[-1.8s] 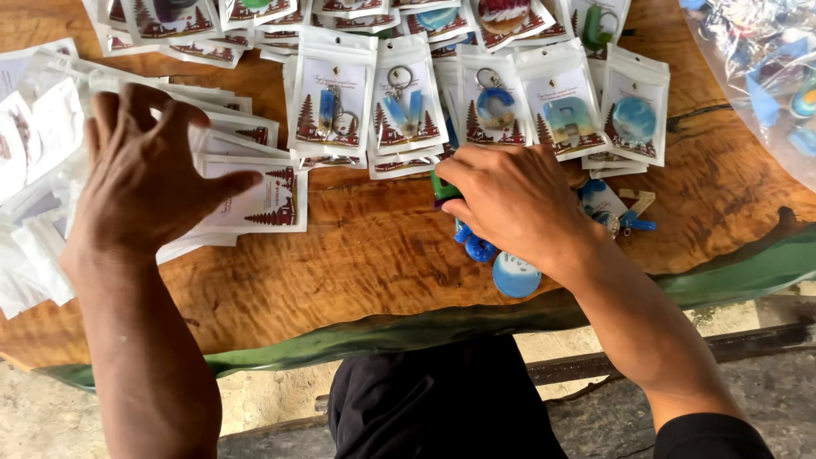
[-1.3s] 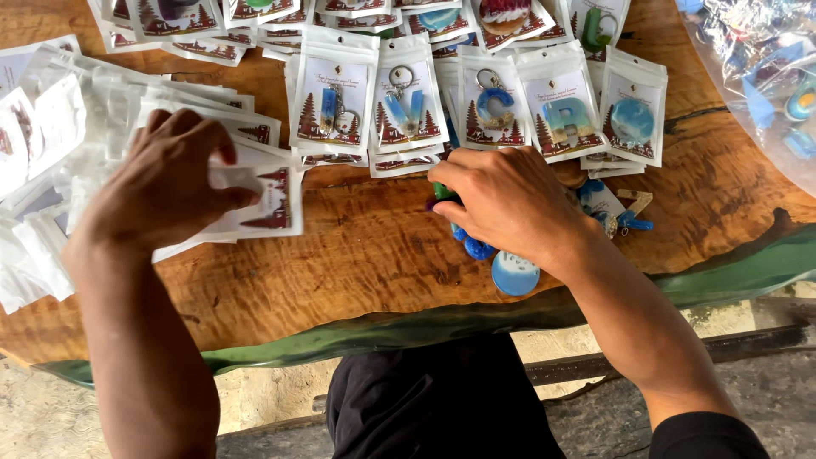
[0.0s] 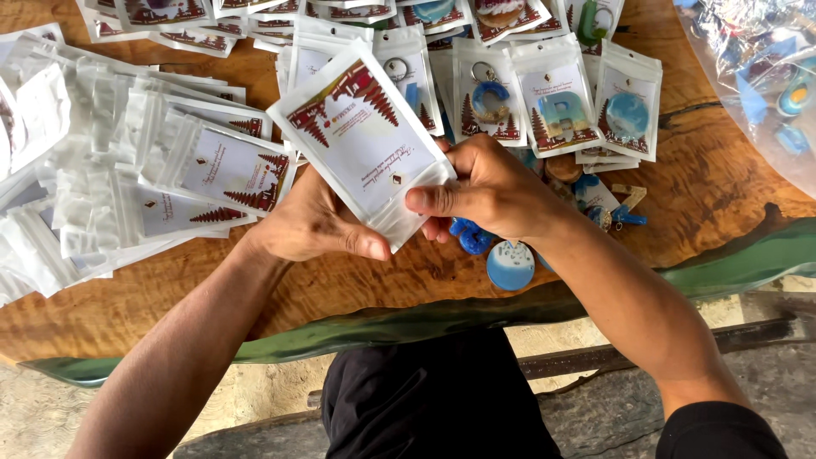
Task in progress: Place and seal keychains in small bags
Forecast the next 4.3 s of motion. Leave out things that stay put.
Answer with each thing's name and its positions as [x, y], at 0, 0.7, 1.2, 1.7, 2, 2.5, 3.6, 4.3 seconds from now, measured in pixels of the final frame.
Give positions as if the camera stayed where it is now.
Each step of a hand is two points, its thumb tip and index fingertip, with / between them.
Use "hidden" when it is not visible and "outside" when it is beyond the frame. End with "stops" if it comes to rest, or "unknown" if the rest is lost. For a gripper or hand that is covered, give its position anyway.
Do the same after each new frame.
white printed zip bag: [363, 143] [349, 143] [345, 164] [340, 149] [292, 115] [314, 125] [317, 127] [338, 140]
teal and purple letter L keychain: hidden hidden hidden hidden [443, 201] [432, 177] [394, 152] [369, 158]
left hand: [404, 268]/[424, 175] [398, 244]/[392, 107] [393, 258]/[406, 149] [389, 228]/[396, 137] [349, 198]/[355, 95] [366, 207]/[373, 106] [363, 193]/[362, 91] [390, 218]/[392, 116]
right hand: [404, 199]/[412, 220] [402, 190]/[413, 189] [395, 173]/[411, 163] [412, 185]/[423, 151] [437, 216]/[430, 185] [431, 183]/[430, 161] [423, 178]/[407, 143] [415, 168]/[434, 138]

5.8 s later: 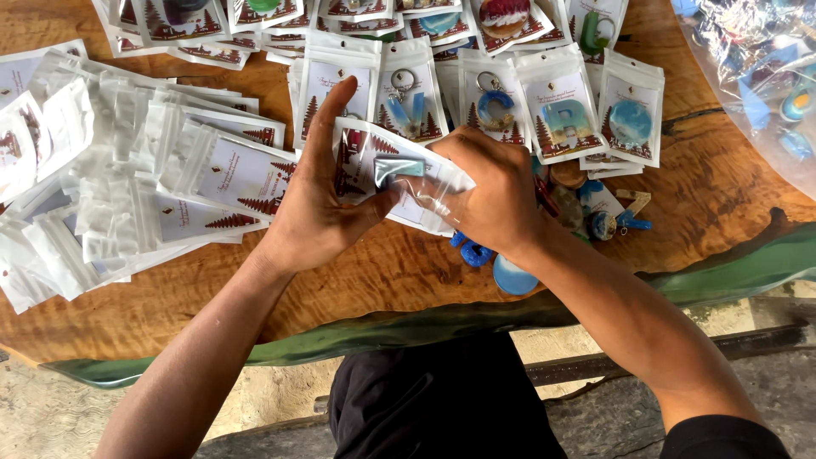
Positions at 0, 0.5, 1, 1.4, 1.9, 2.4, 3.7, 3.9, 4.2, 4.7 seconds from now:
white printed zip bag: [402, 176] [385, 163] [393, 160] [397, 164] [399, 171] [410, 169] [427, 234] [424, 229] [420, 222] [400, 179]
teal and purple letter L keychain: [398, 171] [376, 156] [385, 153] [387, 158] [386, 168] [392, 168] [429, 250] [426, 242] [422, 237] [412, 202]
left hand: [397, 191]/[351, 82] [377, 175]/[341, 74] [374, 183]/[347, 83] [379, 183]/[357, 92] [383, 188]/[344, 79] [378, 191]/[350, 76] [408, 188]/[398, 203] [401, 183]/[395, 196] [388, 169]/[384, 187] [361, 148]/[356, 176]
right hand: [402, 179]/[423, 152] [431, 163]/[451, 193] [431, 147]/[455, 180] [430, 154]/[422, 154] [423, 177]/[422, 170] [418, 177]/[419, 165] [417, 196]/[441, 211] [415, 191]/[437, 206] [420, 171]/[442, 188] [442, 163]/[435, 168]

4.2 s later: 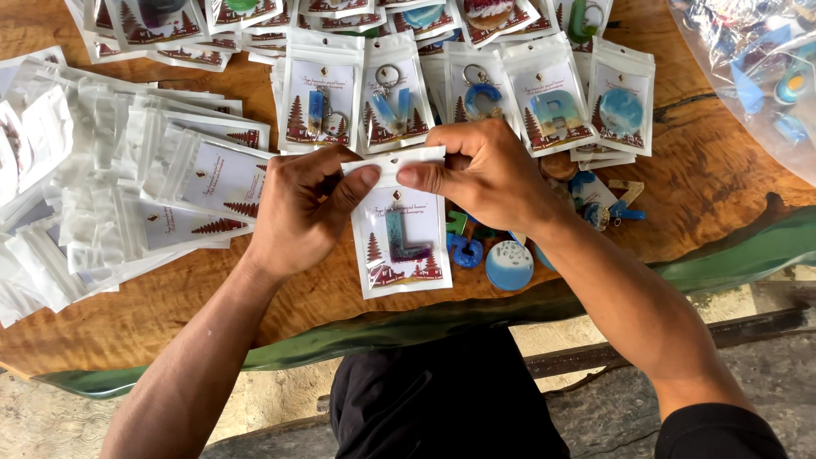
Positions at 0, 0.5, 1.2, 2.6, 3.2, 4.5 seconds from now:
white printed zip bag: [399, 223] [376, 180] [464, 106] [455, 89] stops
teal and purple letter L keychain: [403, 238] [390, 203] [466, 114] [456, 101] stops
white printed zip bag: [212, 175] [212, 175] [233, 182] [362, 89] [380, 204] [396, 195]
left hand: [370, 169]/[368, 187] [340, 149]/[337, 177] [253, 199]/[235, 138] [329, 144]/[291, 114] [424, 273]/[401, 145] [433, 241]/[405, 152]
right hand: [402, 170]/[427, 186] [425, 161]/[419, 166] [497, 78]/[507, 78] [421, 151]/[418, 151] [403, 207]/[406, 196] [423, 193]/[431, 208]

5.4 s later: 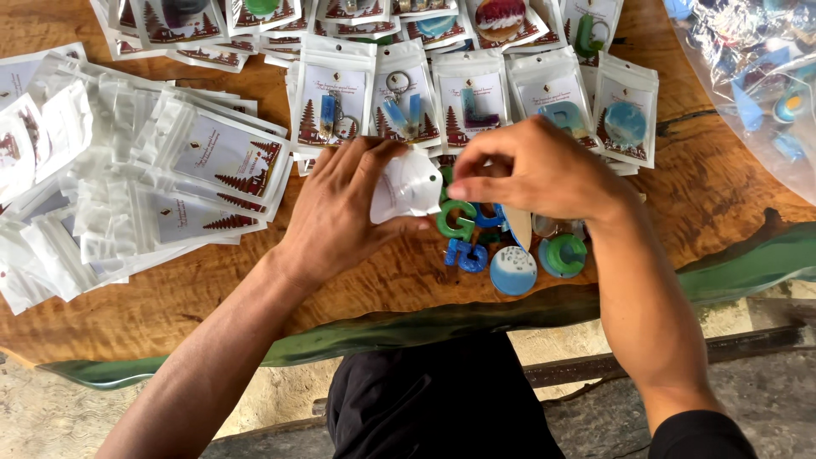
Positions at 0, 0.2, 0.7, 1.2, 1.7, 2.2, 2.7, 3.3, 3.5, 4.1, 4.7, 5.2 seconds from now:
white printed zip bag: [400, 186] [396, 181] [399, 182] [400, 185] [401, 183] [402, 185] [405, 185] [414, 209] [419, 179] [418, 174] [393, 136] [424, 218]
green letter G keychain: [455, 219] [456, 218] [452, 201] [453, 170] [422, 181] [410, 185] [405, 185] [401, 221] [407, 180] [400, 174] [376, 147] [428, 238]
left hand: [431, 228]/[401, 146] [425, 220]/[393, 140] [428, 224]/[397, 139] [431, 227]/[396, 140] [433, 230]/[394, 138] [426, 223]/[395, 141] [429, 220]/[398, 145] [451, 274]/[424, 159] [349, 152]/[331, 99] [392, 201]/[387, 156] [383, 168]/[362, 129] [405, 189]/[385, 213]
right hand: [452, 202]/[459, 184] [458, 229]/[464, 189] [451, 203]/[448, 184] [456, 153]/[460, 158] [432, 173]/[437, 158] [427, 186]/[430, 168] [424, 190]/[435, 174] [413, 218]/[403, 199] [438, 189]/[428, 181] [426, 184]/[435, 165] [449, 136]/[448, 133] [414, 182]/[424, 192]

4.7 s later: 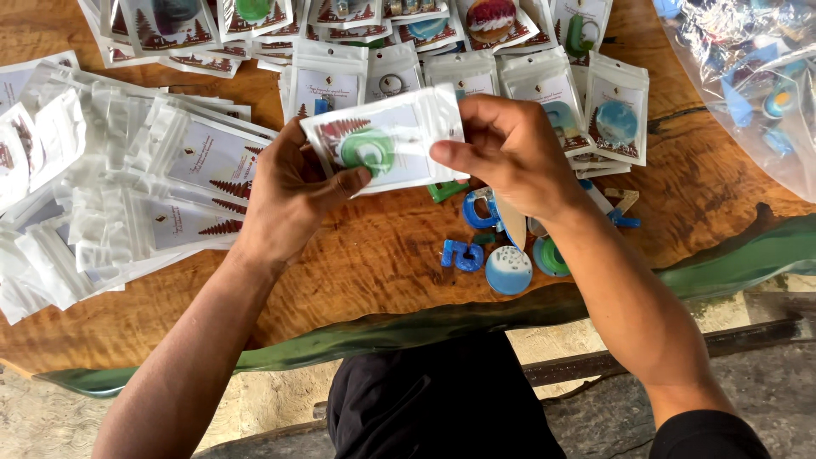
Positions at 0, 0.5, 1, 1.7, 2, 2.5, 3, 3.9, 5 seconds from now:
white printed zip bag: [384, 140] [418, 221] [418, 227] [416, 224] [413, 224] [396, 213] [427, 81] [583, 40] [581, 27]
green letter G keychain: [366, 153] [419, 242] [418, 247] [415, 246] [410, 245] [396, 234] [436, 111] [585, 31] [582, 22]
left hand: [375, 173]/[353, 134] [397, 193]/[379, 217] [394, 186]/[370, 218] [390, 185]/[367, 217] [389, 184]/[365, 214] [374, 174]/[363, 204] [304, 118]/[326, 142] [209, 111]/[213, 103] [162, 152]/[137, 74]
right hand: [439, 140]/[439, 137] [406, 186]/[416, 196] [405, 189]/[416, 200] [410, 189]/[416, 194] [417, 189]/[419, 193] [420, 185]/[422, 187] [465, 128]/[460, 123] [607, 29]/[607, 51] [626, 4]/[621, 7]

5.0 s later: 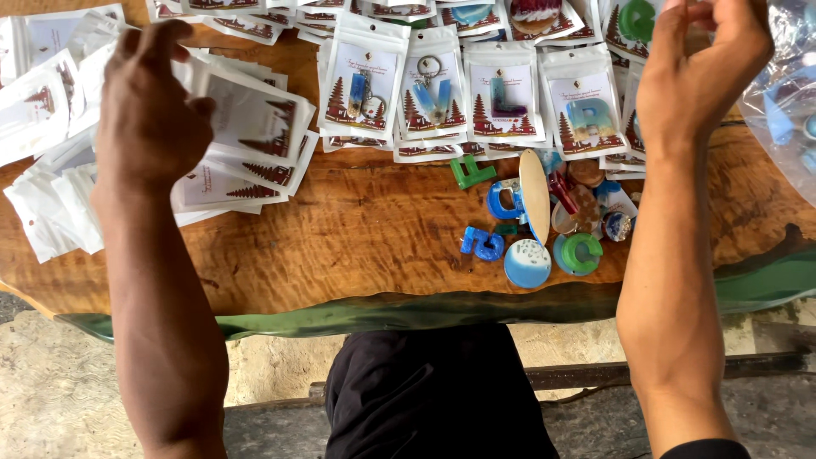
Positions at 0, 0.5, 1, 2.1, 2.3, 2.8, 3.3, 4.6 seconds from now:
white printed zip bag: [242, 112] outside [364, 49] [427, 171] [427, 170] [426, 161] [428, 169] [435, 182]
left hand: [198, 112]/[183, 30] [238, 31]/[178, 7] [408, 136]/[402, 115] [445, 245]/[437, 117] [456, 234]/[436, 118] [444, 217]/[426, 116] [440, 224]/[434, 123] [456, 228]/[440, 134]
right hand: [682, 3]/[677, 6] [567, 42]/[559, 30] [410, 161]/[430, 114] [457, 144]/[435, 149] [459, 140]/[436, 143] [457, 153]/[444, 131] [440, 176]/[450, 187] [439, 187]/[459, 186]

